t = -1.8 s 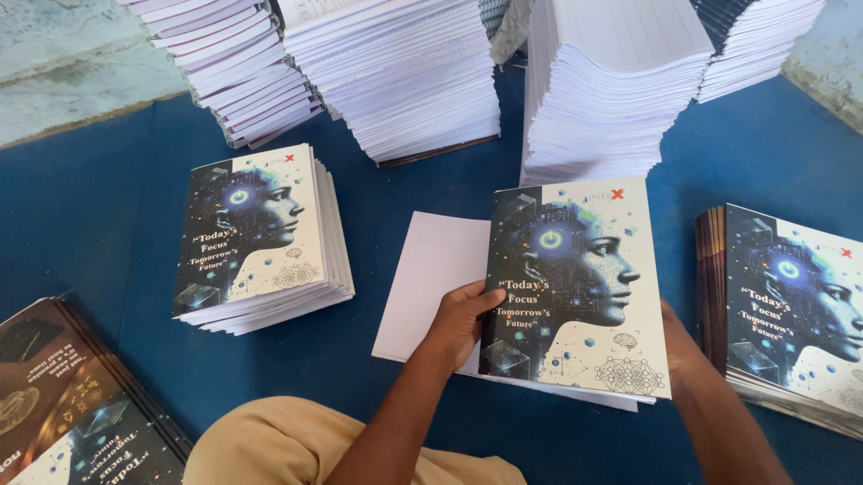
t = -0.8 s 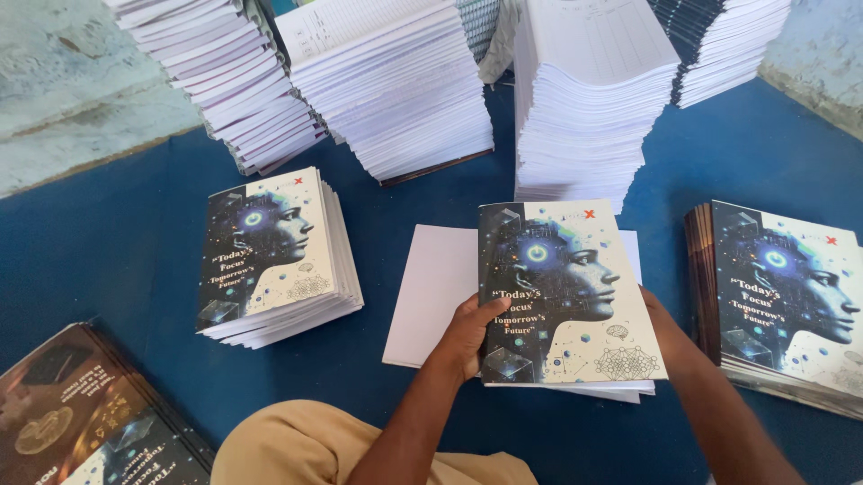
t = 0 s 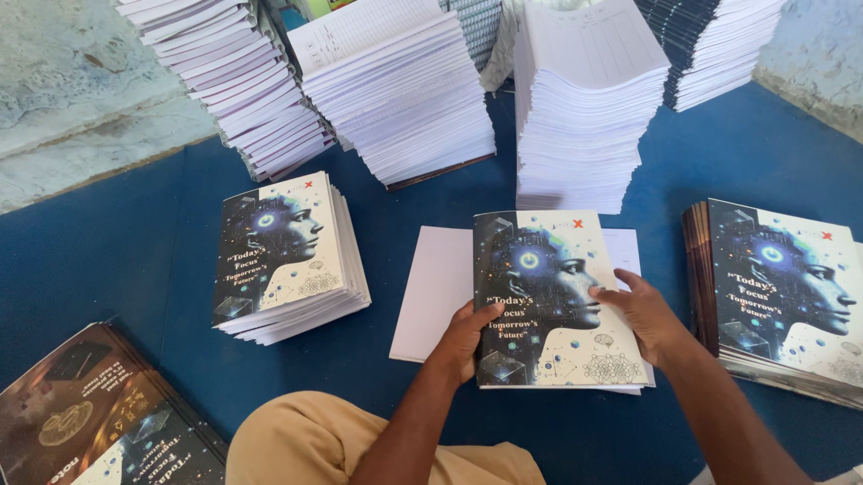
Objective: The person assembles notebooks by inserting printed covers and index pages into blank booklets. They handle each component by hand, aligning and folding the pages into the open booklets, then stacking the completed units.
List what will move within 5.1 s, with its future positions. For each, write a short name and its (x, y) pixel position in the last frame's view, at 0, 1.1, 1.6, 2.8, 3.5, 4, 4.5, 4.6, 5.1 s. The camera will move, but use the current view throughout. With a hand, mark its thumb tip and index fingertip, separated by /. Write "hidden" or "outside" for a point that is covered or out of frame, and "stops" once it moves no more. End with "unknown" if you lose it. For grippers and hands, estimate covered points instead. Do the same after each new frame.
notebook with robot-face cover: (553, 296) (560, 280) (552, 283) (436, 226) (295, 197) (254, 222) (257, 234) stops
left hand: (501, 307)/(508, 301) (472, 301)/(504, 309) (515, 334)/(520, 329) (427, 286)/(432, 280) (291, 261)/(298, 256) (254, 278)/(259, 272) (257, 284)/(261, 284) (258, 285)/(260, 281) (255, 284)/(260, 306)
right hand: (589, 291)/(615, 275) (592, 285)/(595, 274) (581, 287)/(584, 276) (567, 294)/(570, 303) (568, 298)/(573, 308) stops

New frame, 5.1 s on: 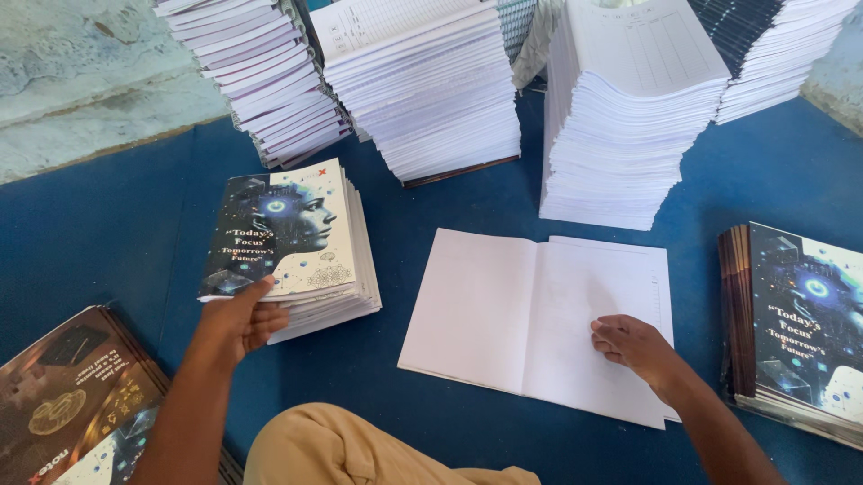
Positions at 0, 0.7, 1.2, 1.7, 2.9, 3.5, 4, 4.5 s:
folded robot-face cover sheet: (814, 323) (814, 323) (814, 323) (814, 323) (814, 323) (814, 323) (837, 324) (831, 326)
left hand: (269, 280)/(272, 303) (269, 288)/(270, 326) (241, 287)/(279, 331) (323, 259)/(349, 303) (485, 294)/(484, 300) (490, 297)/(490, 301) stops
right hand: (595, 321)/(598, 328) (593, 321)/(597, 327) (594, 322)/(597, 330) (595, 324)/(599, 330) (598, 324)/(603, 323) (675, 300)/(708, 278) (703, 325)/(787, 305) (719, 342)/(769, 333)

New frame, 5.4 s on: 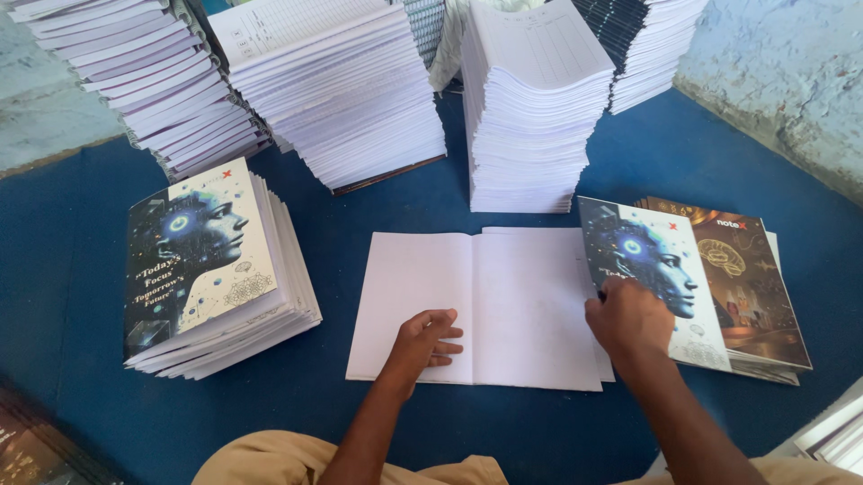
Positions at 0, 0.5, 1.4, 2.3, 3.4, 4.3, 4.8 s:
folded robot-face cover sheet: (649, 280) (607, 281) (559, 298) (543, 301) (547, 287) (506, 286) (504, 287)
left hand: (452, 313)/(453, 316) (495, 326)/(491, 321) (492, 319)/(515, 336) (486, 344)/(482, 319) (511, 360)/(483, 322) (509, 327)/(494, 293) (533, 337)/(491, 280)
right hand: (593, 303)/(606, 303) (557, 311)/(569, 310) (507, 330)/(517, 326) (574, 305)/(598, 310) (600, 256)/(594, 252) (529, 271)/(516, 276) (524, 269)/(519, 270)

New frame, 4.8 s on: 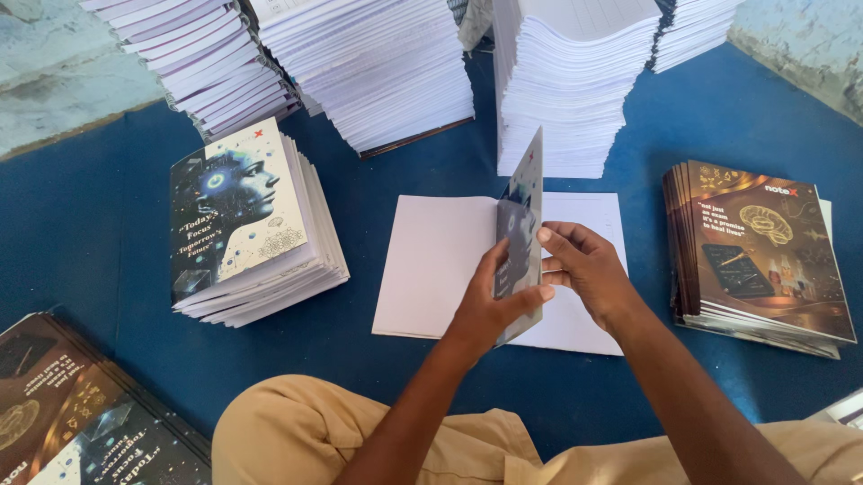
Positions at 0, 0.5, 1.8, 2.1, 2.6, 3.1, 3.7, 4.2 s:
folded robot-face cover sheet: (520, 248) (521, 256) (508, 267) (518, 271) (520, 277) stops
left hand: (547, 294)/(509, 243) (501, 280)/(478, 231) (395, 291)/(379, 267) (405, 300)/(388, 273) (413, 306)/(402, 287) (426, 293)/(414, 276) (493, 112)/(483, 120) (506, 27)/(499, 35)
right hand: (542, 230)/(538, 234) (559, 231)/(553, 226) (629, 267)/(644, 239) (636, 272)/(655, 239) (617, 284)/(638, 257) (605, 285)/(624, 260) (594, 268)/(603, 250) (592, 274)/(600, 259)

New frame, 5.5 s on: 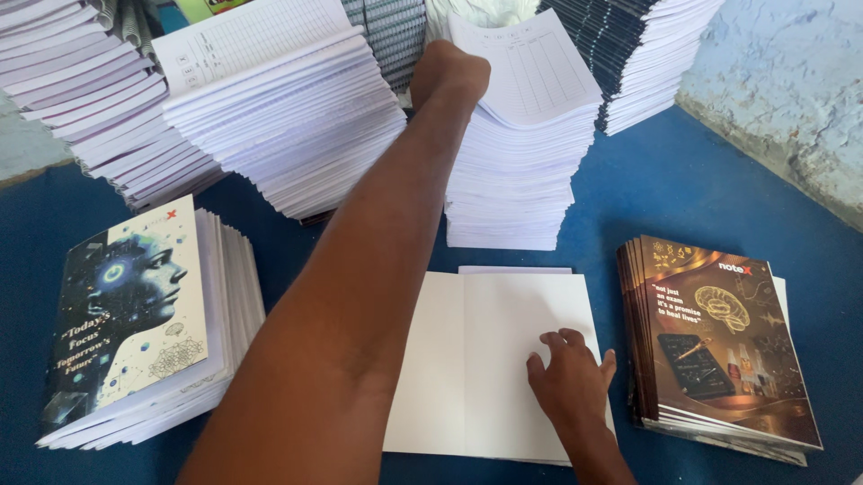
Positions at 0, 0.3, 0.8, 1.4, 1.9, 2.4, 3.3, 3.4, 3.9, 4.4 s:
white index page booklet: (523, 69) (530, 69) (528, 72) (545, 39) (526, 130) (488, 247) (494, 321) (497, 327) (503, 343) (527, 357)
left hand: (475, 68)/(459, 72) (490, 64)/(480, 73) (497, 90)/(490, 92) (496, 104)/(489, 76) (463, 212)/(464, 187) (426, 339)/(422, 306) (437, 395)/(437, 365) (441, 399)/(439, 369) (444, 414)/(446, 384) (457, 437)/(448, 401)
right hand: (535, 357)/(547, 339) (533, 358)/(544, 339) (531, 359)/(541, 340) (527, 360)/(543, 327) (525, 359)/(543, 328) (522, 348)/(532, 325) (567, 310)/(541, 323) (546, 323)/(540, 329) (536, 361)/(538, 332) (560, 370)/(567, 345)

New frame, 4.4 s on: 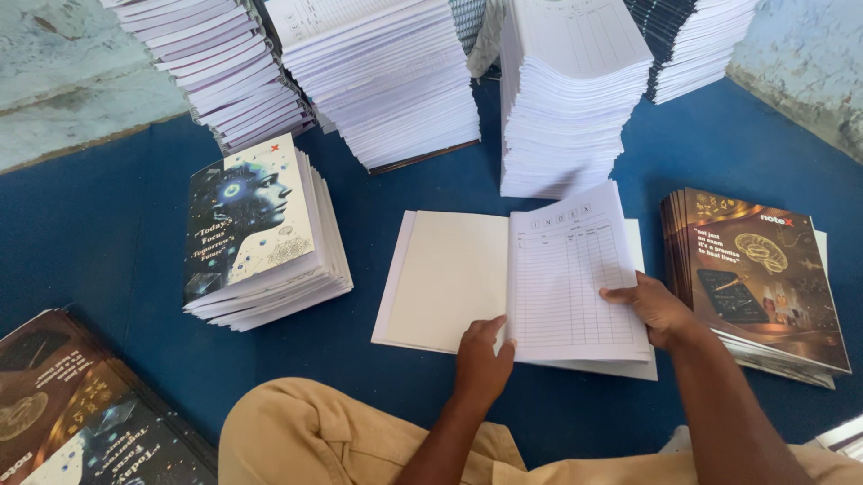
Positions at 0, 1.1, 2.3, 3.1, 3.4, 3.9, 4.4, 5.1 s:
folded robot-face cover sheet: (508, 288) (508, 288) (513, 284) (507, 281) (505, 277) (501, 278) (494, 278) (492, 273)
left hand: (511, 341)/(502, 315) (512, 345)/(511, 330) (420, 299)/(396, 291) (405, 281)/(399, 278) (401, 273)/(397, 272) (400, 262)/(398, 259) (411, 258)/(406, 253) (435, 236)/(456, 257)
right hand: (601, 291)/(607, 277) (600, 307)/(612, 295) (609, 300)/(616, 288) (603, 291)/(613, 280) (601, 287)/(608, 277) (596, 287)/(606, 277) (590, 285)/(593, 276) (585, 289)/(594, 279)

